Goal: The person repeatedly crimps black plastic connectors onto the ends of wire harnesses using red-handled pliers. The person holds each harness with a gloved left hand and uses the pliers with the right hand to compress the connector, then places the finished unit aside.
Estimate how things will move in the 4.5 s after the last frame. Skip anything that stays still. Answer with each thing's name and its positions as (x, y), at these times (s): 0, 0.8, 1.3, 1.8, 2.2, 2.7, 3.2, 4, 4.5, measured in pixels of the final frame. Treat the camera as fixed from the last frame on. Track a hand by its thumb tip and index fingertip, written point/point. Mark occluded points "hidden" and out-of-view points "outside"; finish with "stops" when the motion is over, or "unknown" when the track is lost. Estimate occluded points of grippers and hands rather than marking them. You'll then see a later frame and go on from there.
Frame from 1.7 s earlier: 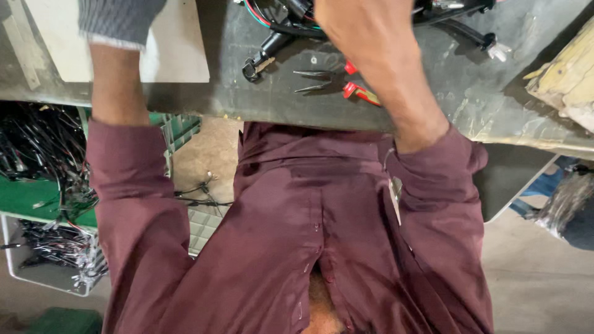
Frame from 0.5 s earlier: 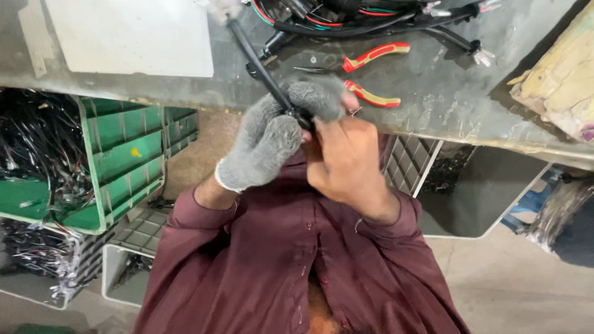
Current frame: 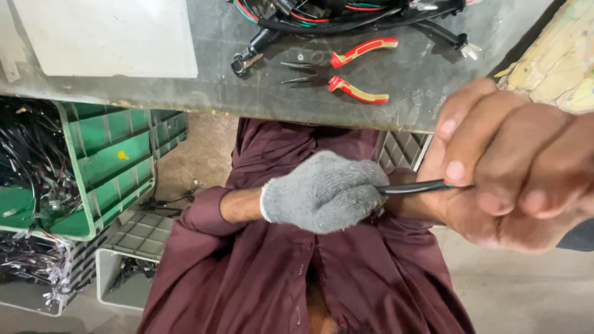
red-handled needle-nose pliers: (339, 72) (339, 72) (339, 72) (339, 72) (339, 72) (339, 72) (366, 74) (335, 99) (327, 105)
black wire harness with key switch: (399, 189) (289, 106) (284, 96) (337, 81) (303, 92) (314, 85) (327, 82) (325, 103) (307, 97)
left hand: (367, 199)/(378, 188) (307, 116)/(308, 88) (318, 107)/(301, 77) (321, 116)/(312, 66) (325, 132)/(336, 104) (318, 116)/(325, 86) (300, 103)/(314, 80) (302, 128)/(302, 72) (312, 127)/(290, 70)
right hand: (577, 176)/(529, 189) (334, 123)/(342, 80) (319, 112)/(331, 82) (342, 108)/(329, 95) (319, 125)/(308, 115) (323, 132)/(343, 95) (344, 93)/(372, 63) (312, 97)/(332, 90) (321, 114)/(328, 90)

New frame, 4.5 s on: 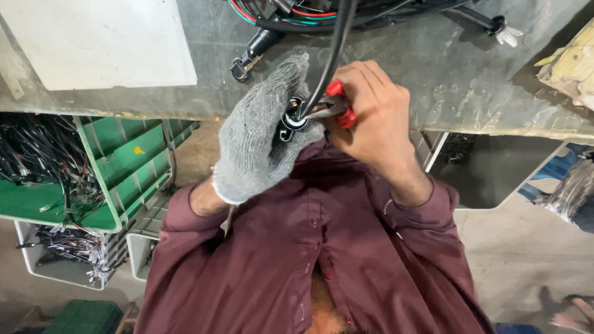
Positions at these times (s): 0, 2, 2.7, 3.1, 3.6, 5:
red-handled needle-nose pliers: (336, 106) (370, 60) stops
black wire harness with key switch: hidden hidden (399, 81) (282, 119) (381, 167) (282, 109)
left hand: (321, 128)/(294, 70) outside (324, 90)/(334, 78) (208, 85)/(258, 78) (373, 205)/(384, 197) (333, 112)/(321, 84)
right hand: (331, 109)/(338, 85) (312, 29)/(318, 4) (419, 104)/(371, 113) (303, 135)/(309, 119) (493, 163)/(556, 103) (348, 112)/(341, 78)

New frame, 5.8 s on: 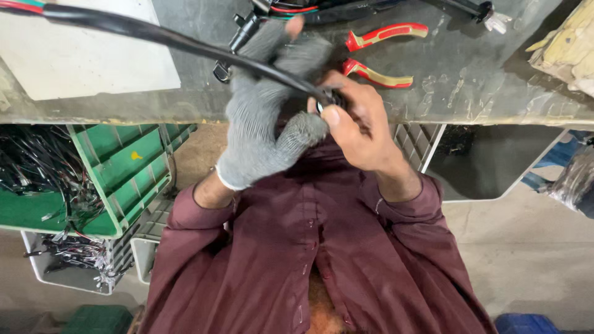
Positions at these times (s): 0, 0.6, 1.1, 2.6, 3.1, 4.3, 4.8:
red-handled needle-nose pliers: (355, 56) (355, 56) (355, 56) (336, 107) (330, 110) (346, 55) (346, 55)
black wire harness with key switch: (292, 82) (279, 112) (257, 54) (327, 91) (328, 88) hidden hidden
left hand: (323, 121)/(316, 78) (308, 137)/(315, 121) (258, 85)/(264, 50) (306, 124)/(297, 78) (303, 124)/(294, 74) (262, 39)/outside (315, 103)/(329, 86)
right hand: (328, 112)/(320, 101) (315, 140)/(297, 108) (328, 87)/(371, 37) (318, 97)/(346, 93) (315, 113)/(329, 87) unknown

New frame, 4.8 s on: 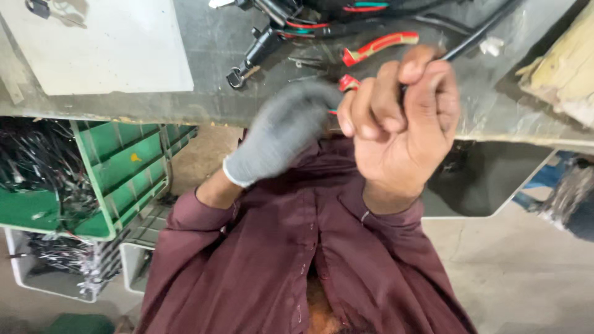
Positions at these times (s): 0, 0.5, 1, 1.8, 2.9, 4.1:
black wire harness with key switch: (404, 83) (276, 120) (379, 196) (282, 99) (320, 88) (323, 89)
left hand: (321, 112)/(334, 97) (216, 75)/(259, 47) (380, 222)/(389, 198) (314, 105)/(309, 78) (330, 129)/(340, 81) (303, 119)/(310, 98)
right hand: (416, 90)/(374, 93) (303, 133)/(300, 109) (508, 219)/(502, 124) (327, 119)/(336, 87) (338, 120)/(329, 104) (347, 98)/(373, 62)

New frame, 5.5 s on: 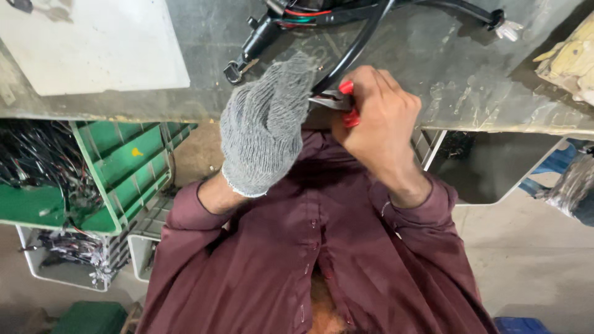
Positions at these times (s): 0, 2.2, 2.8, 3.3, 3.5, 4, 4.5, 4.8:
red-handled needle-nose pliers: (343, 102) (356, 57) stops
black wire harness with key switch: hidden outside (293, 165) (305, 106) (392, 190) (318, 71) (285, 111) (275, 111)
left hand: (292, 115)/(298, 77) (283, 41)/(279, 32) (320, 91)/(326, 73) (329, 146)/(339, 134) (401, 214)/(407, 197) (327, 111)/(340, 87) (321, 122)/(318, 88) (326, 116)/(313, 92)
right hand: (336, 107)/(349, 87) (382, 12)/outside (301, 170)/(297, 152) (332, 145)/(350, 132) (496, 263)/(463, 229) (457, 84)/(459, 17) (331, 104)/(352, 55) (344, 99)/(342, 70)

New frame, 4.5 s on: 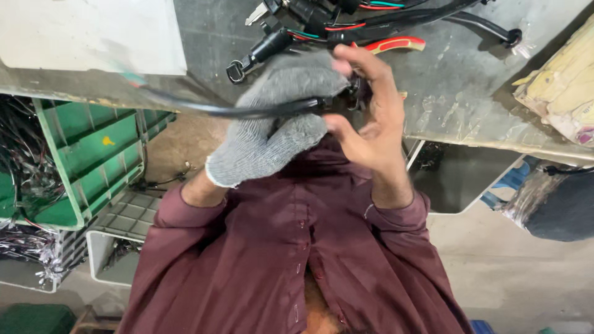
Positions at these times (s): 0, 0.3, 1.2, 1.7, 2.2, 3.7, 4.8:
red-handled needle-nose pliers: (373, 50) (373, 50) (373, 50) (373, 50) (373, 50) (352, 96) hidden
black wire harness with key switch: (283, 109) (272, 108) (328, 76) (289, 113) (318, 84) (327, 102) (333, 128)
left hand: (320, 123)/(321, 90) (324, 118)/(313, 93) (326, 111)/(320, 61) (314, 150)/(337, 119) (322, 123)/(329, 98) (321, 141)/(317, 70) (317, 151)/(333, 90)
right hand: (328, 106)/(353, 61) (339, 103)/(342, 75) (339, 106)/(324, 96) (324, 136)/(327, 97) (328, 127)/(338, 88) (328, 98)/(342, 80) (304, 102)/(333, 94)

